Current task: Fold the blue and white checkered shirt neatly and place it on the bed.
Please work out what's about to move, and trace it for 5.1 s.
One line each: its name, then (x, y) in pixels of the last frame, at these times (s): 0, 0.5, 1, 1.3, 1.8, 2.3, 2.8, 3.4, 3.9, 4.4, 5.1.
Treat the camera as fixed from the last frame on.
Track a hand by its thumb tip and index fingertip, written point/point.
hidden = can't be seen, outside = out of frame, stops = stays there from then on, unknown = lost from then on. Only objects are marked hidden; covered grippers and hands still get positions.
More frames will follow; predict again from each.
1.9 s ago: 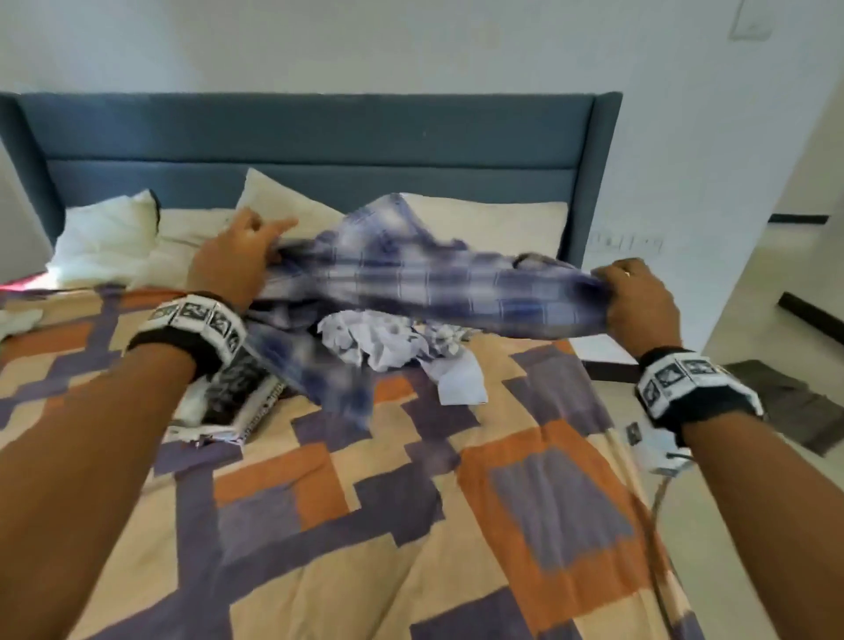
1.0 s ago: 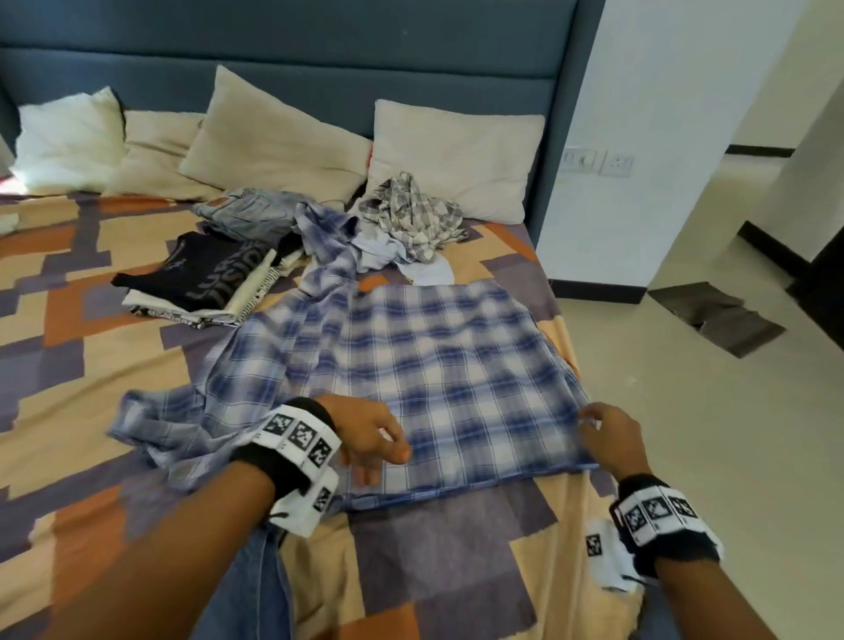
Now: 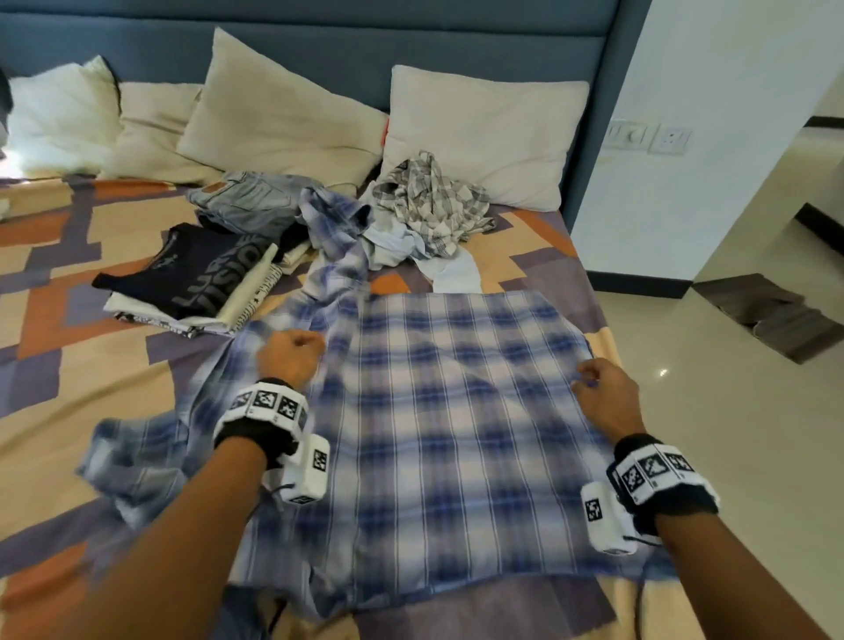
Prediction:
blue and white checkered shirt: (402, 435) (417, 400) (421, 371) (406, 407) (406, 422) (398, 445) (398, 439) (403, 404) (413, 372) (395, 359) (399, 360)
left hand: (324, 341)/(325, 341) (302, 305)/(295, 291) (295, 273)/(296, 273) (311, 298)/(295, 296) (388, 472)/(390, 463) (320, 561)/(312, 565) (340, 567)/(323, 555) (332, 508)/(308, 517) (354, 359)/(332, 363) (397, 421)/(409, 388) (451, 399)/(445, 388)
right hand: (579, 383)/(581, 370) (521, 316)/(540, 286) (583, 276)/(582, 279) (538, 336)/(556, 314) (630, 522)/(662, 526) (536, 560)/(533, 546) (588, 553)/(585, 528) (674, 472)/(679, 474) (600, 368)/(609, 372) (613, 403)/(637, 400) (577, 402)/(592, 383)

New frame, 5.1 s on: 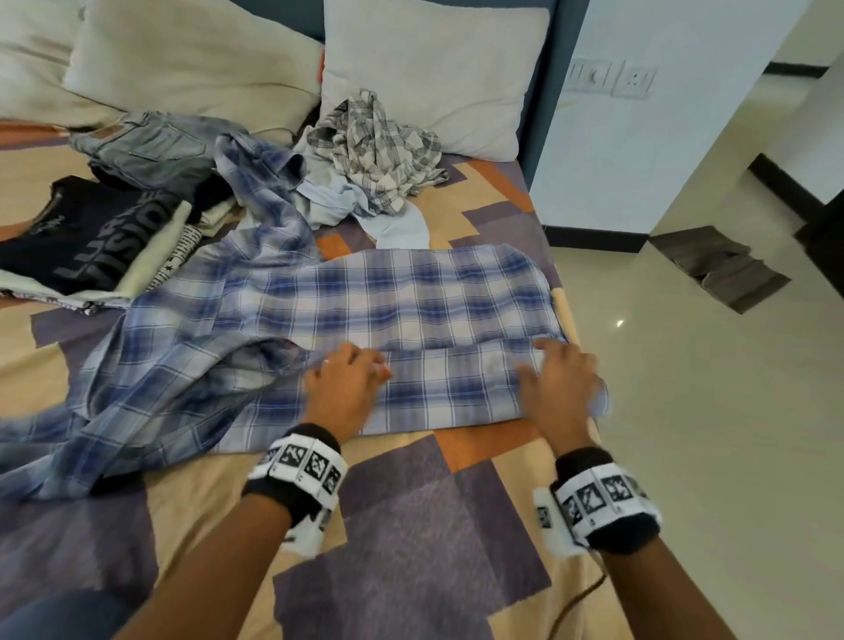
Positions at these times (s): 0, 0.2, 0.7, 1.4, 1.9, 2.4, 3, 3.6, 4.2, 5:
blue and white checkered shirt: (330, 330) (331, 343) (329, 346) (330, 346) (330, 346) (341, 341) (368, 339) (383, 341) (373, 343) (351, 340)
left hand: (387, 371)/(383, 358) (420, 434)/(402, 383) (426, 444)/(399, 387) (427, 446)/(400, 387) (274, 407)/(270, 398) (148, 434)/(113, 432) (130, 289)/(159, 239) (137, 370)/(128, 381) (151, 359)/(143, 337) (245, 387)/(251, 399)
right hand: (521, 367)/(537, 346) (434, 433)/(430, 392) (582, 408)/(593, 412) (488, 405)/(483, 369) (374, 448)/(395, 399) (365, 455)/(374, 403) (364, 458)/(377, 406) (158, 334)/(242, 327) (369, 224)/(351, 257) (354, 235)/(341, 228)

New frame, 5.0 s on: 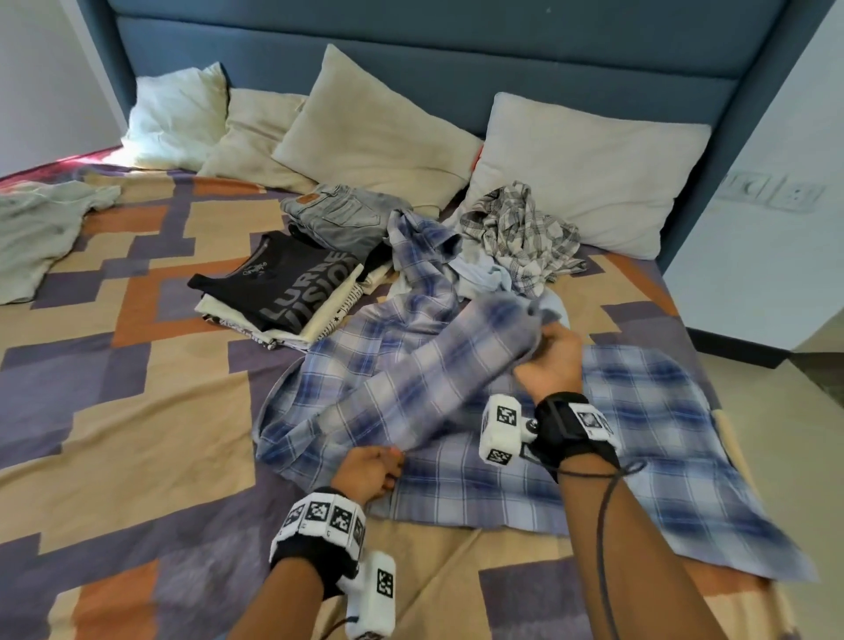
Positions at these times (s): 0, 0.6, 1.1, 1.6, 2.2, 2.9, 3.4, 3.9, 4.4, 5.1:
blue and white checkered shirt: (475, 416) (483, 420) (477, 417) (466, 419) (475, 426) (467, 422) (472, 425) (470, 427) (479, 432) (490, 437)
left hand: (396, 451)/(403, 466) (395, 468)/(401, 461) (362, 427)/(383, 446) (358, 431)/(400, 456) (352, 424)/(395, 451) (328, 467)/(331, 459) (334, 451)/(337, 440) (341, 515)/(322, 479) (324, 449)/(329, 457) (299, 429)/(280, 456)
right hand: (532, 328)/(525, 321) (667, 424)/(657, 435) (837, 449)/(777, 458) (663, 458)/(667, 412) (772, 454)/(773, 439) (778, 479)/(728, 468) (796, 442)/(753, 434) (744, 542)/(751, 548) (476, 410)/(478, 397) (482, 496)/(485, 466)

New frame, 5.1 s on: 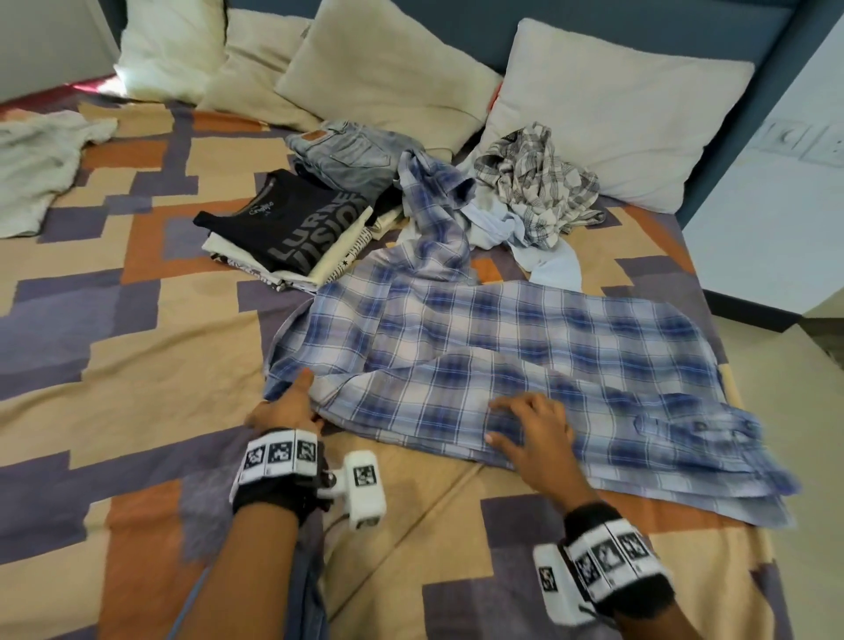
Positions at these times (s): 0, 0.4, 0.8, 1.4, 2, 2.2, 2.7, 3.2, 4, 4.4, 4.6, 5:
blue and white checkered shirt: (494, 383) (485, 371) (478, 373) (492, 444) (493, 439) (499, 440) (533, 441) (500, 482) (490, 474) (484, 475) stops
left hand: (310, 366)/(292, 392) (278, 388)/(285, 399) (357, 394)/(350, 405) (364, 489)/(309, 504) (494, 367)/(488, 353) (475, 331)/(488, 306) (480, 303)/(486, 300) (474, 480)/(497, 479) (596, 542)/(572, 465) (605, 545)/(574, 466) stops
right hand: (486, 434)/(490, 407) (536, 482)/(544, 448) (693, 465)/(702, 466) outside (673, 408)/(677, 395) (675, 374)/(671, 349) (731, 362)/(729, 356) (812, 575)/(793, 563) (731, 463)/(742, 456) (726, 462)/(748, 473) (823, 436)/outside (688, 553)/(661, 487)

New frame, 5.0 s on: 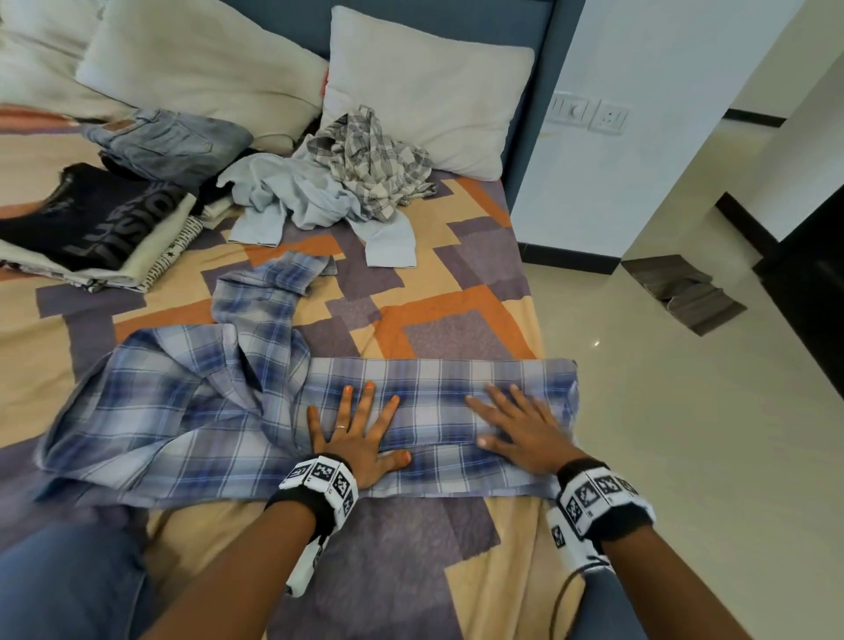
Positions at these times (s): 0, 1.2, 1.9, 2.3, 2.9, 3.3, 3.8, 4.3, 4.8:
blue and white checkered shirt: (316, 422) (324, 424) (332, 426) (347, 413) (323, 411) (332, 421) (348, 422) (337, 428) (319, 431)
left hand: (415, 453)/(395, 398) (120, 394)/(138, 400) (173, 410)/(175, 406) (204, 338)/(220, 317) (341, 439)/(365, 395) (338, 453)/(355, 411) (189, 344)/(193, 299) (117, 375)/(157, 348) (317, 450)/(296, 382)
right hand: (478, 440)/(471, 399) (245, 425)/(257, 414) (354, 354)/(346, 345) (475, 406)/(478, 380) (525, 348)/(527, 346) (573, 400)/(557, 402) (269, 445)/(279, 449) (299, 487)/(307, 487) (321, 395)/(337, 383)

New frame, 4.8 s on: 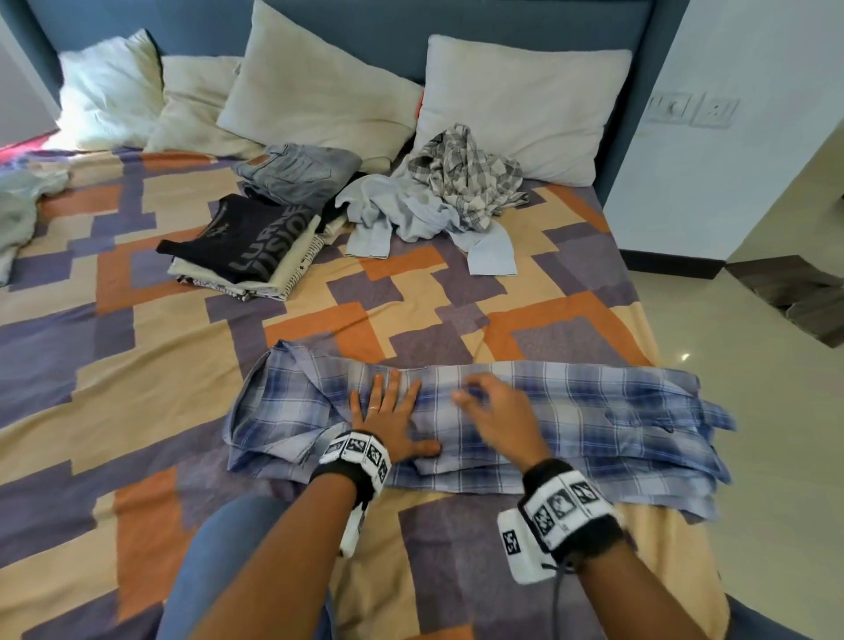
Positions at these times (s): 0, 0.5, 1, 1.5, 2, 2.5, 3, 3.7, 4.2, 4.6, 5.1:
blue and white checkered shirt: (468, 425) (468, 425) (455, 424) (464, 427) (481, 431) (408, 421) (401, 416) (394, 415) (401, 418) (427, 420) (436, 423)
left hand: (443, 445)/(416, 381) (442, 478)/(422, 383) (475, 451)/(497, 394) (573, 518)/(597, 444) (597, 512)/(580, 439) (453, 385)/(445, 417) (466, 425)/(465, 416) (450, 386)/(422, 394) (470, 415)/(427, 386) (510, 443)/(506, 396) (452, 374)/(458, 373)
right hand: (453, 393)/(462, 382) (476, 450)/(472, 403) (694, 407)/(711, 435) (674, 440)/(678, 462) (697, 391)/(707, 376) (489, 472)/(493, 455) (489, 424)/(481, 398) (462, 439)/(461, 395) (548, 420)/(557, 424) (595, 423)/(595, 419) (565, 358)/(569, 372)

